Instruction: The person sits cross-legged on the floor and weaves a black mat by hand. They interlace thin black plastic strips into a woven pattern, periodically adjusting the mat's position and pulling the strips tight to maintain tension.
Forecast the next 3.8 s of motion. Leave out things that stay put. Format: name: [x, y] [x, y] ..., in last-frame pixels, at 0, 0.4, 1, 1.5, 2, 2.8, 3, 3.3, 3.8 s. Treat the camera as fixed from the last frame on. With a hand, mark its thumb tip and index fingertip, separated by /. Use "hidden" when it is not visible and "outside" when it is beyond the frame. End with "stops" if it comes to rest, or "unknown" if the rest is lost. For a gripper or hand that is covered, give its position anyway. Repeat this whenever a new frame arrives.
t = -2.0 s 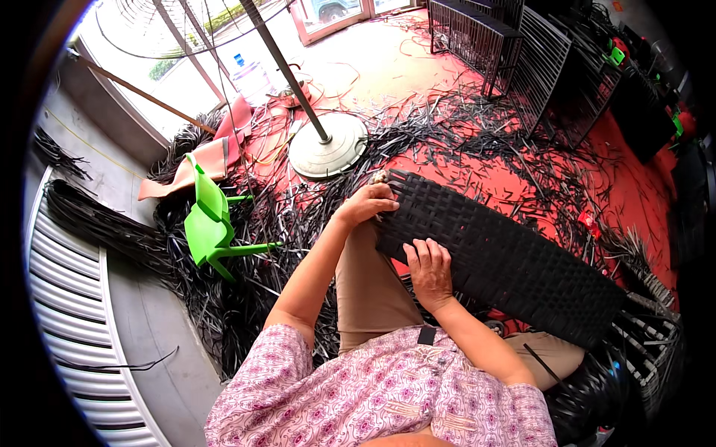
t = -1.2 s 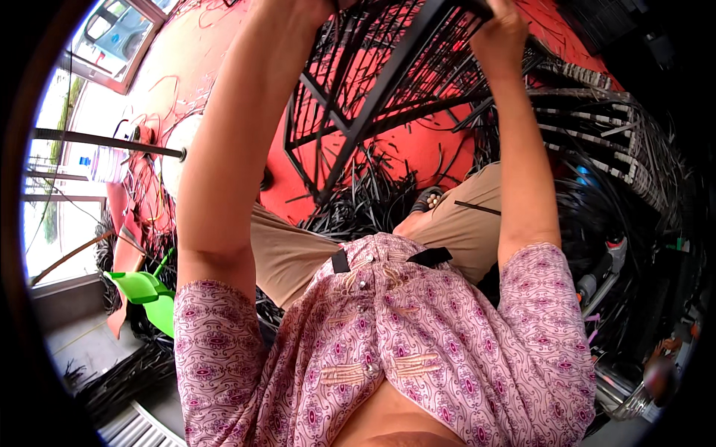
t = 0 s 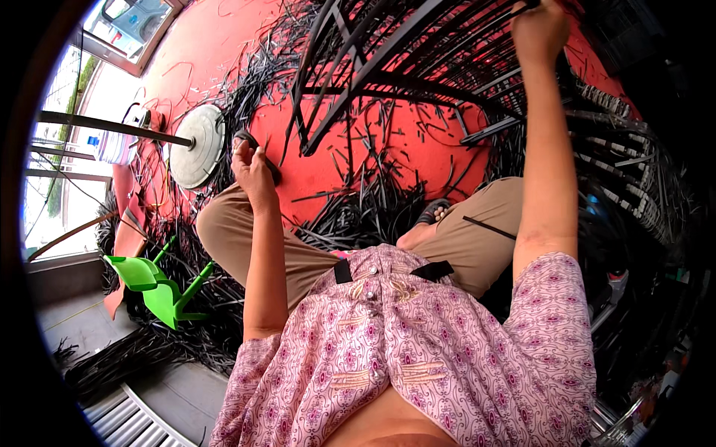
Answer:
black woven mat on a metal frame: [425, 50] [376, 59] [351, 127] [328, 147] [320, 148] [324, 153] [335, 155] [334, 160] [346, 163]
left hand: [257, 148]/[246, 142] [227, 89]/[233, 90] [250, 183]/[241, 177] [222, 203]/[209, 196] [241, 183]/[229, 170] [276, 179]/[262, 164] [279, 181]/[260, 162] [278, 189]/[260, 170] [274, 190]/[260, 171]
right hand: outside [288, 92]/[290, 65] [308, 191]/[293, 159] [304, 206]/[288, 152] [307, 203]/[294, 149] [297, 186]/[293, 151] [303, 191]/[295, 154] [335, 181]/[334, 150] [363, 171]/[363, 148]

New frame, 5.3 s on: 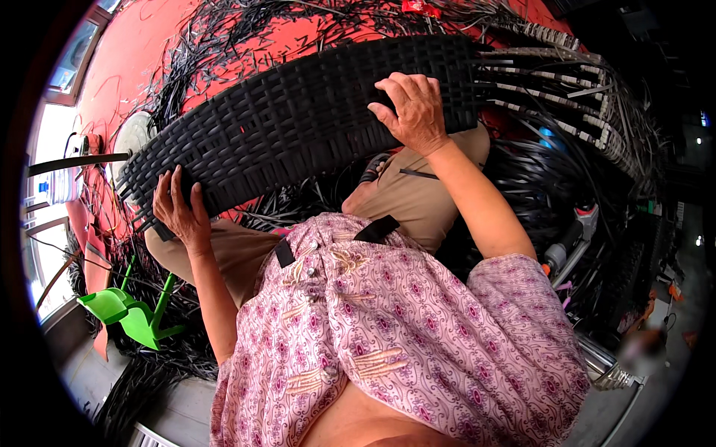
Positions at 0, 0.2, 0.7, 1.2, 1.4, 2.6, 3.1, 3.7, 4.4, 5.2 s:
black woven mat on a metal frame: [302, 117] [302, 117] [315, 110] [302, 119] [306, 126] [295, 131] stops
left hand: [194, 183]/[176, 167] [194, 183]/[177, 166] [189, 178]/[173, 162] [148, 152]/[141, 135] [262, 127]/[258, 106] [338, 133]/[348, 115] stops
right hand: [371, 108]/[379, 87] [388, 97]/[395, 82] [474, 64]/[464, 62] [446, 103]/[435, 101] [447, 115]/[452, 111] [435, 123]/[438, 118] [434, 118]/[436, 115] [434, 103]/[439, 103] [450, 120]/[451, 112] [464, 117]/[473, 116]

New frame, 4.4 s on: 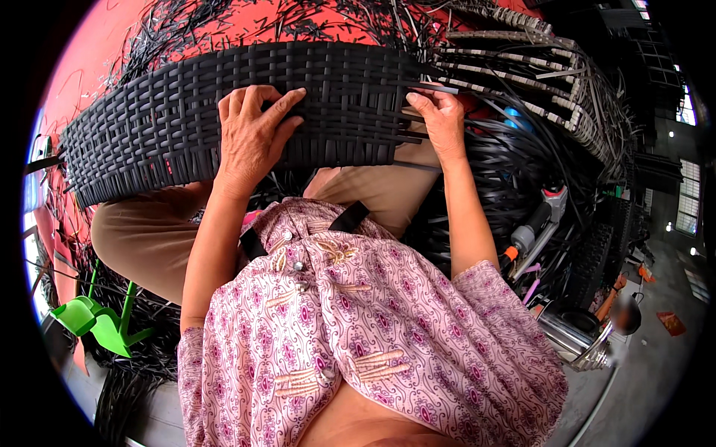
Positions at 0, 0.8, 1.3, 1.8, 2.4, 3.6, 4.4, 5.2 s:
black woven mat on a metal frame: [241, 114] [236, 113] [207, 115] [190, 109] [180, 118] [175, 123] [173, 122] [202, 118]
right hand: [409, 96]/[410, 89] [423, 93]/[434, 92] [356, 109]/[368, 92] [353, 108]/[366, 89] [277, 119]/[290, 82] [280, 115]/[295, 82] [278, 115]/[294, 83] [275, 125]/[287, 90]

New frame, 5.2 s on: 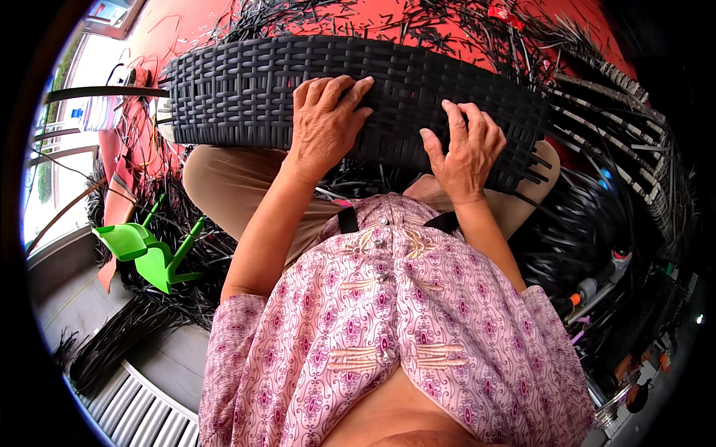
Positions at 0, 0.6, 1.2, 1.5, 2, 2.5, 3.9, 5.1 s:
black woven mat on a metal frame: [358, 101] [384, 107] [387, 108] [364, 107] [339, 101] [327, 97] [355, 101] [371, 105]
left hand: [366, 110]/[372, 80] [415, 121]/[428, 104] [410, 121]/[425, 106] [409, 128]/[425, 114] [403, 133]/[409, 108] [356, 122]/[353, 100] [330, 104]/[329, 83] [291, 107]/[284, 86]
right hand: [426, 131]/[447, 104] [424, 139]/[444, 113] [483, 154]/[498, 136] [484, 154]/[498, 140] [459, 148]/[475, 127] [460, 146]/[475, 126] unknown

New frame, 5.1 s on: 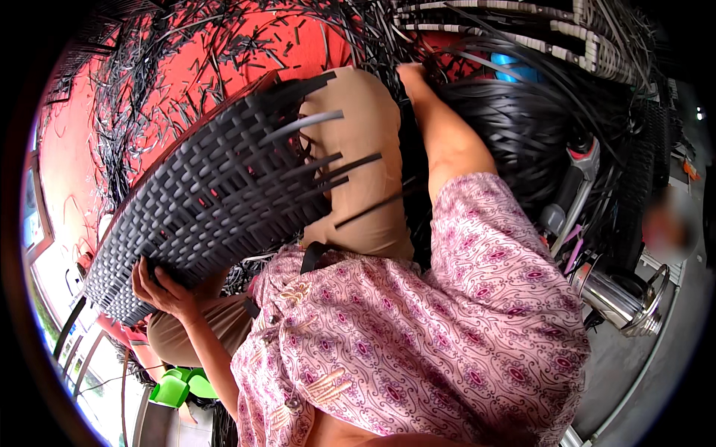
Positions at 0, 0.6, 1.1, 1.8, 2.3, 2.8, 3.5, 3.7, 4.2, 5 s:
black woven mat on a metal frame: [207, 196] [199, 227] [201, 230] [204, 215] [182, 213] [173, 223] [167, 239] stops
thin black plastic strip: hidden hidden hidden hidden hidden hidden [289, 272] [299, 266] [281, 254] [291, 256]
left hand: [156, 271]/[141, 260] [155, 283]/[138, 272] [155, 283]/[138, 273] [158, 278]/[143, 268] [150, 267]/[135, 257] [148, 263]/[135, 257] [267, 290]/[260, 283] [278, 284]/[273, 281] [272, 264]/[267, 261] [277, 264]/[271, 254]
right hand: [393, 64]/[396, 67] [408, 89]/[413, 91] [407, 89]/[411, 93] [382, 51]/[380, 61] unknown

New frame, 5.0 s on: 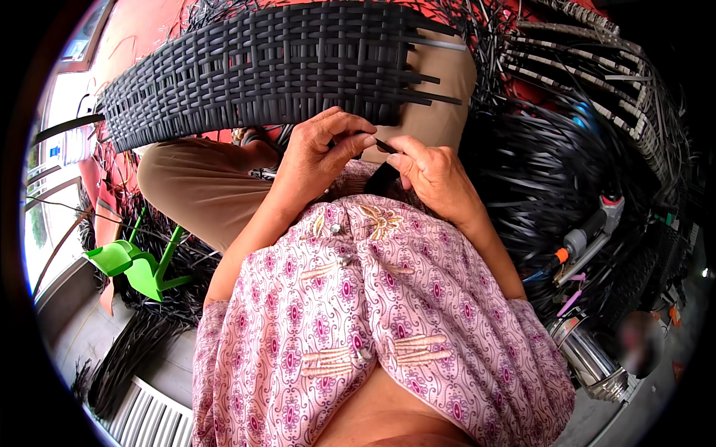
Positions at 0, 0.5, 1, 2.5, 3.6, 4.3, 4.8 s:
thin black plastic strip: [383, 145] [374, 147] [373, 150] [370, 138] [376, 139] [377, 136] [401, 94]
left hand: [371, 140]/[369, 131] [365, 147]/[366, 146] [363, 151]/[366, 146] [361, 132]/[364, 131] [367, 139]/[367, 139] [367, 133]/[366, 136] [362, 97]/[368, 96]
right hand: [391, 159]/[393, 151] [381, 154]/[386, 146] [380, 154]/[382, 144] [379, 146]/[386, 141] [381, 144]/[386, 139] [388, 141]/[391, 136] [431, 91]/[436, 87]

